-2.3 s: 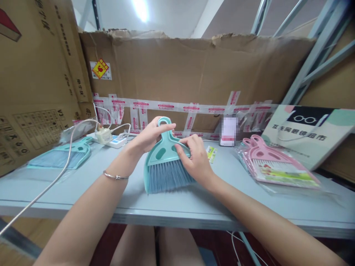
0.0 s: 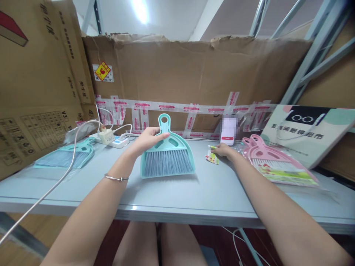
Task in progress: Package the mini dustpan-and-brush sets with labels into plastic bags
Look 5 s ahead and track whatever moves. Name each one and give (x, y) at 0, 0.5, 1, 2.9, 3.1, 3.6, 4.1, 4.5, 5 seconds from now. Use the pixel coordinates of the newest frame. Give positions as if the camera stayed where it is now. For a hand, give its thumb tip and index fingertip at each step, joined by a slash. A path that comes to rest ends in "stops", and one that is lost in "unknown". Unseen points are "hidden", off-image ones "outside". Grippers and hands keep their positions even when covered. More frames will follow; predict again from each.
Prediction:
teal dustpan: (168, 154) (163, 142) (167, 135) (174, 136) (176, 136) (178, 137) (192, 131) (192, 132) (196, 143)
teal hand brush: (166, 151) (163, 141) (166, 138) (173, 137) (175, 137) (176, 137) (191, 131) (191, 132) (195, 143)
colorful paper label: (212, 155) (187, 128) (175, 144) (180, 142) (182, 141) (183, 141) (198, 134) (198, 135) (203, 146)
clear plastic bag: (79, 132) (79, 132) (79, 132) (79, 132) (79, 132) (77, 131) (159, 160) (157, 167) (147, 154)
left hand: (171, 134)/(168, 140) (160, 125)/(156, 131) (171, 131)/(167, 130) (178, 148)/(174, 136) unknown
right hand: (210, 152)/(213, 150) (180, 135)/(190, 125) (176, 137)/(186, 128) (181, 137)/(181, 134) (183, 137)/(185, 134) (185, 137)/(187, 134) (198, 133)/(199, 128) (198, 133)/(200, 129) (202, 143)/(201, 139)

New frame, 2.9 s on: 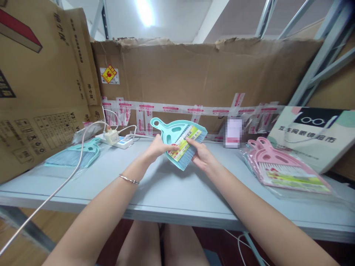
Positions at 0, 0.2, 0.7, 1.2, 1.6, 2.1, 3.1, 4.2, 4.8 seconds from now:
teal dustpan: (179, 137) (181, 137) (182, 138) (196, 132) (197, 133) (201, 144) (186, 157) (182, 148) (184, 144)
teal hand brush: (177, 138) (179, 138) (181, 138) (195, 132) (195, 133) (199, 144) (185, 157) (181, 149) (183, 142)
colorful paper label: (185, 143) (186, 142) (187, 142) (202, 136) (203, 136) (208, 147) (193, 159) (190, 153) (188, 149)
clear plastic bag: (87, 133) (87, 133) (86, 131) (164, 161) (161, 167) (152, 155) (162, 138) (182, 146) (184, 149)
right hand: (186, 138)/(186, 135) (187, 138)/(189, 136) (189, 138)/(191, 135) (203, 134)/(203, 130) (203, 135)/(204, 131) (207, 145)/(206, 141) (193, 156)/(193, 153) (190, 152)/(189, 151) (191, 146)/(188, 145)

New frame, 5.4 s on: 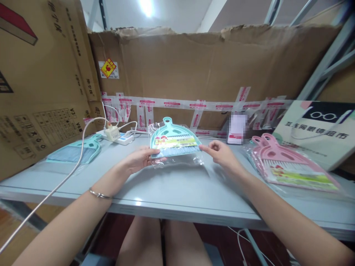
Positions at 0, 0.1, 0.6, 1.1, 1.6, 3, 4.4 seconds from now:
teal dustpan: (174, 140) (174, 141) (172, 143) (175, 136) (178, 137) (176, 139) (177, 150)
teal hand brush: (174, 137) (174, 138) (172, 140) (174, 134) (178, 135) (176, 138) (177, 149)
colorful paper label: (175, 143) (176, 144) (174, 146) (175, 140) (179, 142) (177, 145) (179, 154)
left hand: (161, 152)/(163, 151) (162, 153)/(164, 152) (163, 157)/(163, 152) (158, 151)/(157, 144) (161, 156)/(166, 137) (168, 153)/(167, 148) (166, 146)/(161, 148)
right hand: (198, 147)/(205, 149) (196, 150)/(199, 143) (186, 154)/(188, 153) (202, 153)/(204, 127) (198, 147)/(201, 153) (190, 152)/(190, 142) (188, 166)/(187, 169)

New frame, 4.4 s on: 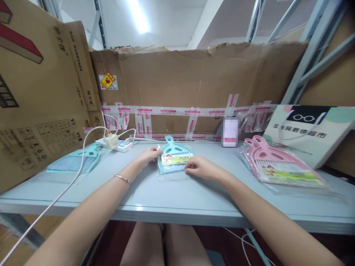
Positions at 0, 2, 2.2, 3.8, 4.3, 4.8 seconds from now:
teal dustpan: (175, 155) (181, 148) (181, 145) (144, 145) (143, 154) (146, 156)
teal hand brush: (175, 154) (179, 147) (179, 144) (168, 148) (170, 155) (173, 155)
colorful paper label: (177, 159) (193, 152) (195, 151) hidden (200, 161) (208, 154)
clear plastic bag: (176, 157) (94, 125) stops
left hand: (164, 152)/(160, 154) (135, 123)/(120, 116) (173, 141)/(173, 144) (142, 146)/(135, 144) (138, 163)/(143, 168) (137, 164)/(143, 169)
right hand: (186, 170)/(186, 173) (190, 151)/(190, 146) (191, 150)/(191, 146) (174, 154)/(170, 158) (183, 148)/(172, 146) (208, 158)/(202, 152)

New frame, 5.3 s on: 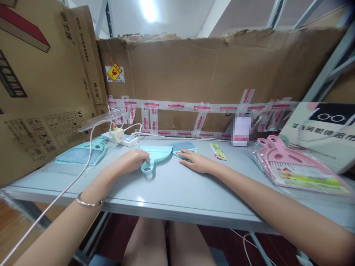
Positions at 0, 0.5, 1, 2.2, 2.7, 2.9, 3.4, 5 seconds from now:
teal dustpan: (155, 154) (164, 147) (166, 146) (162, 152) stops
teal hand brush: (184, 150) (191, 150) (196, 153) stops
pink dustpan: (293, 164) (293, 164) (287, 162) (175, 136) (175, 131) (172, 132) (173, 132) (187, 145)
pink hand brush: (291, 162) (291, 162) (284, 161) (172, 134) (172, 129) (170, 130) (171, 130) (183, 143)
colorful paper label: (308, 178) (308, 178) (301, 177) (182, 140) (186, 146) (192, 154) (221, 153) (221, 153)
clear plastic bag: (300, 171) (300, 171) (292, 169) (178, 140) (175, 135) (173, 134) (174, 135) hidden
left hand: (142, 159)/(148, 165) (149, 150)/(154, 154) (160, 147)/(163, 146) (169, 133)/(167, 133) (162, 128)/(162, 128) stops
right hand: (179, 162)/(176, 153) (182, 155)/(182, 151) (285, 147)/(296, 153) (194, 127)/(195, 126) (190, 136)/(186, 140) (184, 144)/(187, 142) (210, 130)/(213, 132) (195, 139)/(195, 135)

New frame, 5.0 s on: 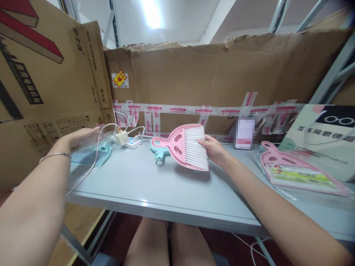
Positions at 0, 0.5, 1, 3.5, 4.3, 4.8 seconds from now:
pink dustpan: (187, 148) (187, 139) (176, 138) (160, 146) (151, 143) (151, 143)
pink hand brush: (184, 146) (186, 138) (174, 137) (198, 154) stops
bagged pink dustpan-and-brush set: (294, 171) (294, 171) (294, 171) hidden (190, 141) (187, 133)
right hand: (196, 142)/(196, 138) (197, 138)/(199, 134) (200, 132)/(202, 128) unknown

